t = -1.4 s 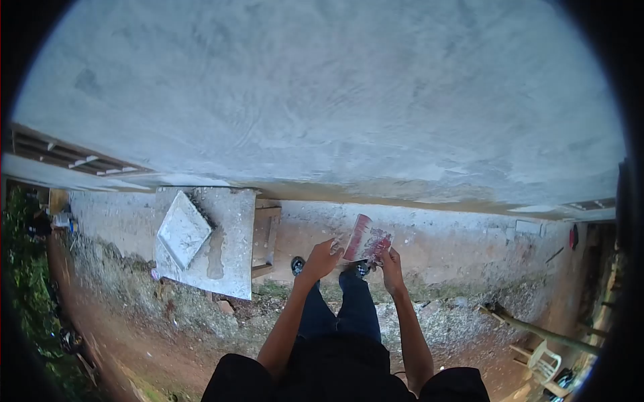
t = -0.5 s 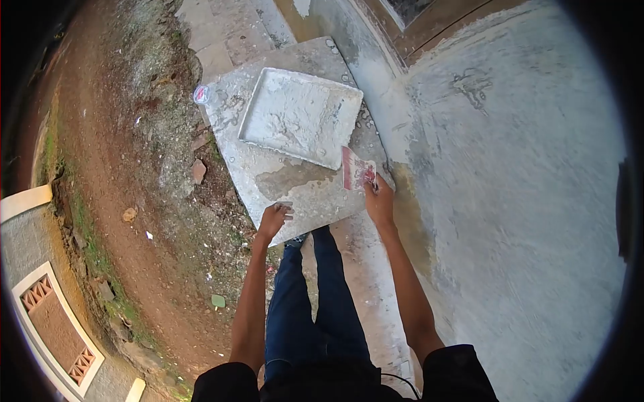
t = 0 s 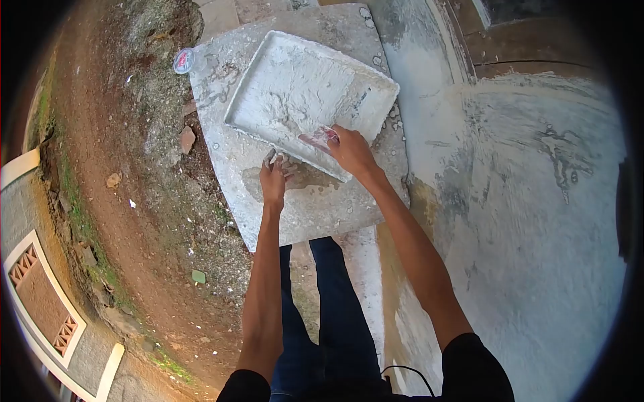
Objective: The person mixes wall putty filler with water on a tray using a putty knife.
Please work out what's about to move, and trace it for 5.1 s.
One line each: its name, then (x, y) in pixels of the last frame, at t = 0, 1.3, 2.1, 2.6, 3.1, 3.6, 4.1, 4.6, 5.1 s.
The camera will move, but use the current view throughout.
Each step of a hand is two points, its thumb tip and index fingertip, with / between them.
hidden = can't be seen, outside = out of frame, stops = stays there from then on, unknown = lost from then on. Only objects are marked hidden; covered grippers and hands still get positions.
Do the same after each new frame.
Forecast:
red putty scraper: (319, 139) (300, 127) (282, 131) (349, 153) (350, 143) (347, 140) (353, 139) (332, 135) (326, 145)
putty-coated rectangular tray: (312, 103) (306, 102) (311, 104) (329, 125) stops
left hand: (281, 157)/(275, 150) (266, 141)/(269, 146) (233, 118)/(232, 115) (263, 163)/(262, 159) (261, 150)/(259, 152) stops
right hand: (331, 142)/(335, 134) (310, 133)/(304, 126) (291, 140)/(294, 130) (348, 154)/(351, 153) (353, 144)/(360, 148) (352, 137)/(359, 141) (355, 141)/(361, 144) (331, 134)/(343, 141) (323, 148)/(332, 157)

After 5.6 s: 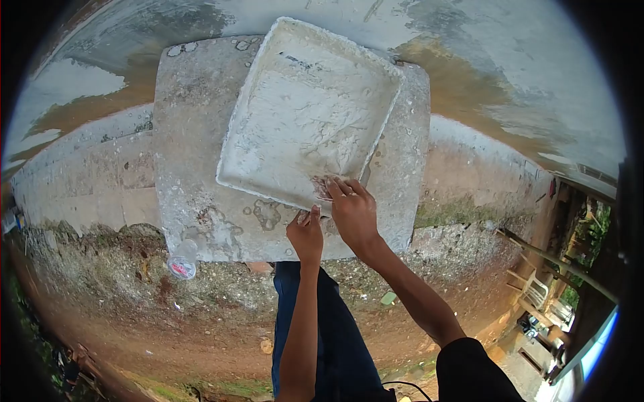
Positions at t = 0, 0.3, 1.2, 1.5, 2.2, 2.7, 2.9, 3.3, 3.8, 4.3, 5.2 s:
red putty scraper: (327, 186) (339, 138) (343, 158) (372, 151) (370, 146) (385, 131) (383, 135) (381, 135) (369, 129) (357, 149) (353, 146)
clear plastic water cup with red label: (183, 263) (183, 263) (182, 261) (187, 252) (330, 159) (337, 150) (336, 159) (341, 159) (294, 177) (226, 219) (233, 226)
left hand: (316, 206)/(315, 207) (266, 251)/(265, 247) (193, 250)/(173, 252) (198, 243)/(172, 242) (324, 183)/(322, 142) (332, 175)/(329, 139) (331, 182)/(324, 150) (341, 182)/(328, 151) (303, 192)/(282, 163) (239, 220)/(212, 215) (264, 245)/(250, 249)
right hand: (336, 198)/(332, 180) (351, 147)/(353, 144) (345, 178)/(347, 185) (372, 156)/(374, 169) (373, 152)/(374, 163) (387, 137)/(387, 146) (385, 140)/(387, 151) (384, 140)/(387, 151) (375, 133)/(379, 142) (356, 160)/(359, 165) (349, 153)/(350, 165)

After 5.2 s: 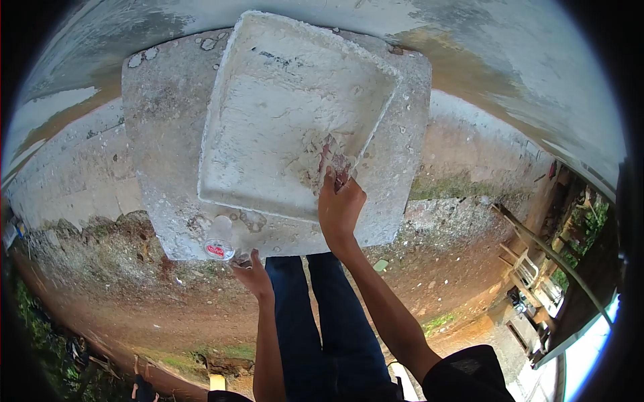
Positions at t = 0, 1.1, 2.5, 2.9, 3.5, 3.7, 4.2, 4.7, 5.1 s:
red putty scraper: (335, 162) (347, 154) (336, 187) (328, 189) (320, 168) (327, 174) (328, 170) (347, 157) (306, 171)
left hand: (252, 249)/(240, 250) (272, 208)/(270, 215) (271, 208)/(269, 215) (273, 209)/(267, 210) (272, 209)/(267, 211) (272, 209)/(269, 215) (272, 209)/(270, 212) (256, 256)/(221, 255) (239, 230)/(217, 228)
right hand: (330, 171)/(332, 182) (346, 165)/(349, 165) (336, 185)/(327, 195) (326, 190)/(326, 193) (314, 185)/(320, 186) (320, 180)/(326, 184) (315, 178)/(315, 193) (335, 177)/(342, 164) (306, 196)/(312, 170)

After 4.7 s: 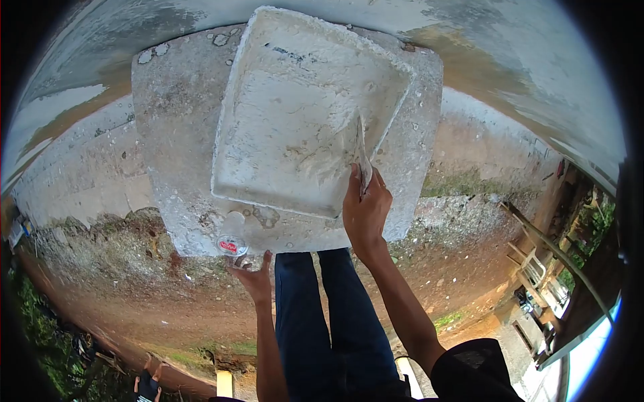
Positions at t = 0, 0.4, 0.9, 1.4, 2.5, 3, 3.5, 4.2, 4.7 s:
red putty scraper: (363, 153) (321, 166) (358, 172) (380, 160) (401, 152) (354, 102) (330, 101) (318, 116) (321, 120)
clear plastic water cup with red label: (232, 238) (235, 237) (240, 240) (320, 184) (346, 165) (251, 236) (239, 232) stops
left hand: (269, 252)/(233, 251) (252, 226)/(230, 224) (254, 235)/(233, 224) (319, 202)/(304, 168) (340, 182)/(330, 151) (261, 232)/(238, 217) (253, 227)/(226, 225) (311, 212)/(306, 208) (310, 212)/(305, 209)
right hand: (351, 173)/(358, 160) (320, 192)/(327, 166) (356, 192)/(356, 194) (381, 170)/(374, 168) (404, 161)/(395, 163) (365, 108)/(370, 105) (339, 102)/(347, 93) (325, 113)/(324, 97) (327, 119)/(331, 106)

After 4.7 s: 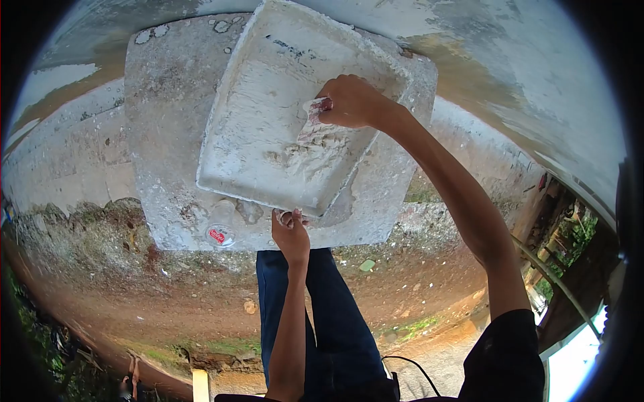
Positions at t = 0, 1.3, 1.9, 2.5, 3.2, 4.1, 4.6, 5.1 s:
red putty scraper: (315, 117) (336, 97) (323, 109) (337, 127) (343, 78) (331, 90) (325, 143) (365, 154)
right hand: (322, 116)/(326, 103) (345, 104)/(356, 104) (331, 109)/(349, 113) (345, 131)/(350, 148) (351, 96)/(352, 83) (339, 100)/(336, 91) (325, 164)/(323, 135) (364, 159)/(364, 162)

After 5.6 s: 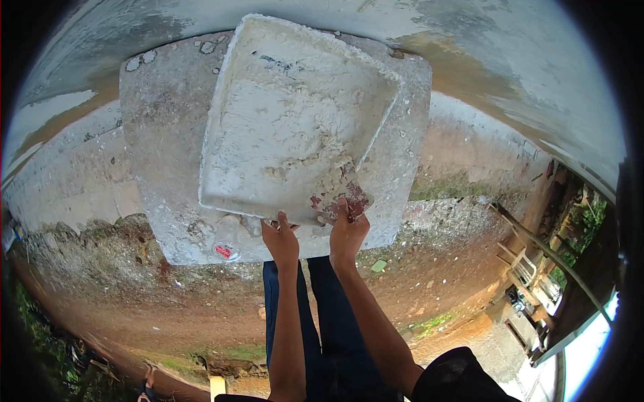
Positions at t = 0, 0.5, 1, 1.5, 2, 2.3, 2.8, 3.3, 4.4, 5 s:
red putty scraper: (339, 192) (337, 189) (346, 178) (337, 190) (345, 185) (337, 199) (312, 202) (310, 201) (304, 189) (308, 163)
putty-coated rectangular tray: (295, 119) (295, 119) (295, 119) (295, 119) (295, 119) (295, 119) (295, 119) (295, 120) (276, 114) (278, 114)
left hand: (281, 212)/(270, 204) (283, 213)/(275, 205) (284, 213)/(273, 204) (284, 213)/(273, 204) (283, 212)/(274, 205) (281, 213)/(274, 204) (275, 216)/(276, 206) (278, 216)/(280, 208) stops
right hand: (343, 200)/(337, 200) (338, 195)/(340, 191) (348, 183)/(348, 179) (338, 195)/(333, 193) (343, 196)/(343, 196) (338, 203)/(345, 194) (319, 209)/(316, 204) (314, 207)/(316, 202) (308, 191)/(301, 192) (306, 172)/(307, 175)

